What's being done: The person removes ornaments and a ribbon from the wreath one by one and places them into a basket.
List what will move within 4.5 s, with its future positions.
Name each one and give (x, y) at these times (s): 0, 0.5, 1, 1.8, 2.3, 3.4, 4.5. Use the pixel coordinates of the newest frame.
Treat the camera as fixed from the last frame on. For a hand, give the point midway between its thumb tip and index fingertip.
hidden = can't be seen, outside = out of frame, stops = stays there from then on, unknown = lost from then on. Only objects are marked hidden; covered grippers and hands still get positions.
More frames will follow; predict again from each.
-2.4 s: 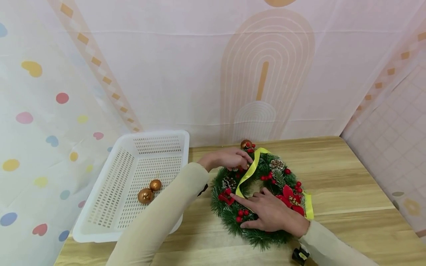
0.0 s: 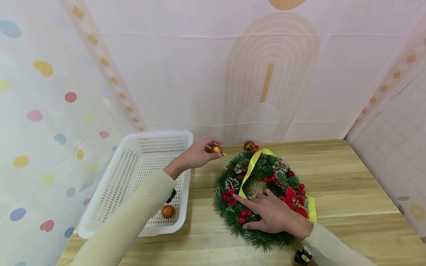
small matte copper bauble: (217, 149) (191, 147) (172, 148) (156, 155) (155, 158) (168, 179) hidden
left hand: (213, 150) (187, 146) (168, 148) (153, 154) (152, 156) (169, 150) (183, 144)

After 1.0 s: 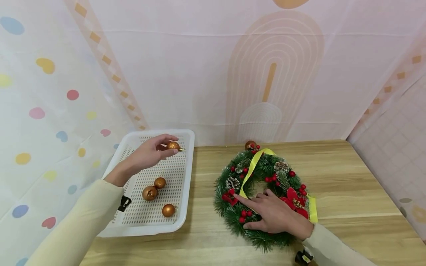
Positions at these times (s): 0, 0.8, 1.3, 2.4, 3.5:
small matte copper bauble: (173, 147) (158, 154) (157, 157) (169, 178) hidden
left hand: (169, 147) (155, 153) (153, 155) (171, 149) (184, 143)

